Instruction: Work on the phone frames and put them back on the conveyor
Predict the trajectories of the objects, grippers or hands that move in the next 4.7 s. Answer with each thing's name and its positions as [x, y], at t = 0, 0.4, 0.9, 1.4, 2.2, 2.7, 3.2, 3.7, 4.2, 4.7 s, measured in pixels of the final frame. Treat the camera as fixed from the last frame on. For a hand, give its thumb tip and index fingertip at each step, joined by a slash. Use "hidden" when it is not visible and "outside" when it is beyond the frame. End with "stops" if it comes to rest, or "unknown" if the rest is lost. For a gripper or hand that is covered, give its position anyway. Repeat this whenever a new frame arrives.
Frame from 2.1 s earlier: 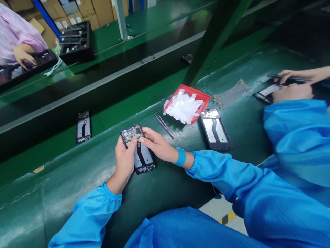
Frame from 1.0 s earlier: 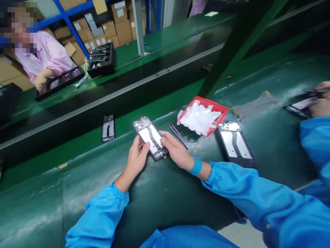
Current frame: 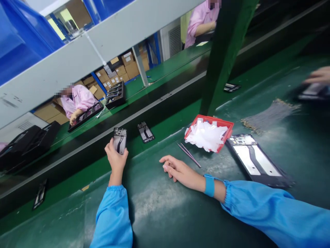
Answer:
black phone frame with silver plate: [120, 141] [165, 171] [180, 184] [175, 184] [169, 180] [169, 179] [165, 177] [167, 174] [166, 173] [164, 172]
left hand: [126, 149]/[111, 138] [153, 162]/[149, 158] [157, 161]/[156, 157] [162, 163]/[162, 164] [161, 164]/[157, 160] [162, 165]/[163, 165] [160, 164]/[161, 164] [159, 164]/[159, 164] [158, 163]/[159, 159] [159, 167]/[158, 158]
right hand: [163, 166]/[160, 163] [166, 168]/[163, 166] [163, 168]/[158, 167] [165, 171]/[163, 173] [168, 174]/[163, 172] [173, 173]/[164, 173] [170, 172]/[165, 173] [174, 168]/[165, 170] [172, 169]/[167, 171] [169, 170]/[167, 171]

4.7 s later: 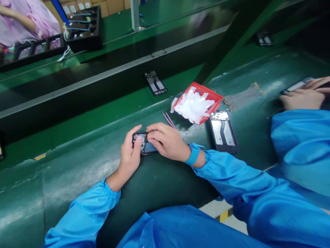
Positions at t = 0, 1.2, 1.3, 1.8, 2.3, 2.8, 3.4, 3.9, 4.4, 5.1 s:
black phone frame with silver plate: [148, 143] [148, 141] [148, 141] [149, 141] [148, 140] [148, 140] [150, 137] [151, 139] [150, 136] [149, 149]
left hand: [139, 137]/[139, 127] [149, 139]/[144, 131] [148, 139]/[143, 131] [149, 140]/[144, 130] [147, 139]/[143, 131] [148, 138]/[142, 131] [145, 135]/[138, 128] [144, 141]/[137, 134] [136, 133]/[135, 123] [149, 140]/[143, 131]
right hand: [150, 139]/[147, 140] [150, 140]/[146, 139] [150, 140]/[146, 138] [151, 139]/[147, 139] [150, 141]/[145, 139] [150, 139]/[145, 138] [152, 135]/[149, 126] [149, 137]/[150, 132] [149, 134]/[149, 128] [147, 139]/[147, 135]

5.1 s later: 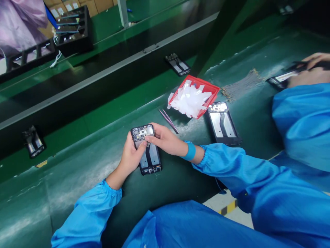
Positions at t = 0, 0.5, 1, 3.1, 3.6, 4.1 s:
black phone frame with silver plate: [146, 149] [143, 149] [144, 151] [115, 104] stops
right hand: [144, 138]/[145, 134] [146, 141]/[137, 129] [146, 141]/[143, 136] [142, 138]/[140, 132] [141, 139]/[139, 132] unknown

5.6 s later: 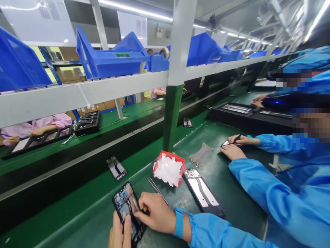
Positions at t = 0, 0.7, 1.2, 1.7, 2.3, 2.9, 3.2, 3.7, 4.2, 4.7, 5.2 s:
black phone frame with silver plate: [130, 214] [122, 211] [125, 214] [125, 212] [124, 213] [122, 213] [124, 211] [136, 208] stops
left hand: [126, 215]/[123, 207] [121, 211]/[120, 204] [121, 207]/[123, 204] [122, 206]/[122, 201] [121, 206]/[117, 199] [119, 202]/[115, 199] [122, 201]/[119, 196] [128, 207]/[120, 195] [132, 210]/[125, 202] [134, 212]/[125, 197] [135, 214]/[130, 203]
right hand: [136, 214]/[141, 210] [135, 215]/[130, 218] [132, 227]/[131, 226] [135, 215]/[135, 221] [155, 179]/[146, 173] [135, 226]/[124, 230] [136, 223]/[125, 225] [140, 199]/[136, 201] [137, 210]/[131, 206] [138, 213]/[133, 211] [139, 212]/[133, 211]

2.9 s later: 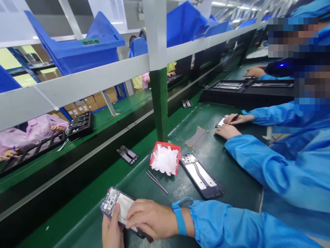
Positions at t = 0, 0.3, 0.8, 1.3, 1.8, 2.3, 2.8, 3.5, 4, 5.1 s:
black phone frame with silver plate: [124, 212] [125, 209] [136, 206] [137, 205] [138, 205] [139, 206] [138, 205] [129, 198] [133, 200] [133, 207]
left hand: [119, 202]/[117, 199] [122, 200]/[120, 195] [128, 206]/[121, 194] [133, 207]/[126, 200] [134, 209]/[126, 196] [136, 211]/[131, 200] [134, 207]/[130, 200] [120, 201]/[116, 196] [126, 208]/[121, 202] [127, 210]/[122, 205]
right hand: [138, 222]/[127, 228] [139, 219]/[128, 223] [140, 196]/[136, 198] [137, 207]/[131, 204] [139, 210]/[134, 208] [139, 209]/[134, 209] [140, 209]/[132, 207] [145, 189]/[139, 177] [139, 194]/[139, 176] [140, 203]/[136, 189]

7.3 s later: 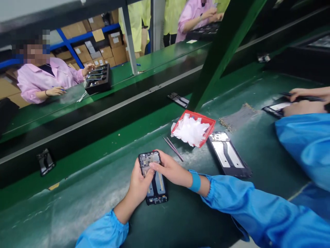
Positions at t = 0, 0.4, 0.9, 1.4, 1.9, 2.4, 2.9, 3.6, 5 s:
black phone frame with silver plate: [153, 178] [151, 176] [152, 178] [141, 176] [137, 147] [103, 139] stops
left hand: [154, 166]/[149, 157] [150, 166]/[146, 158] [152, 166]/[148, 160] [138, 156]/[135, 151] [134, 152]/[133, 147] [101, 143]/[94, 140] [136, 158]/[132, 165] stops
right hand: [150, 163]/[150, 160] [153, 167]/[144, 153] [153, 166]/[146, 158] [148, 168]/[141, 161] [151, 154]/[146, 148] [146, 167]/[144, 162] [149, 176]/[146, 178] stops

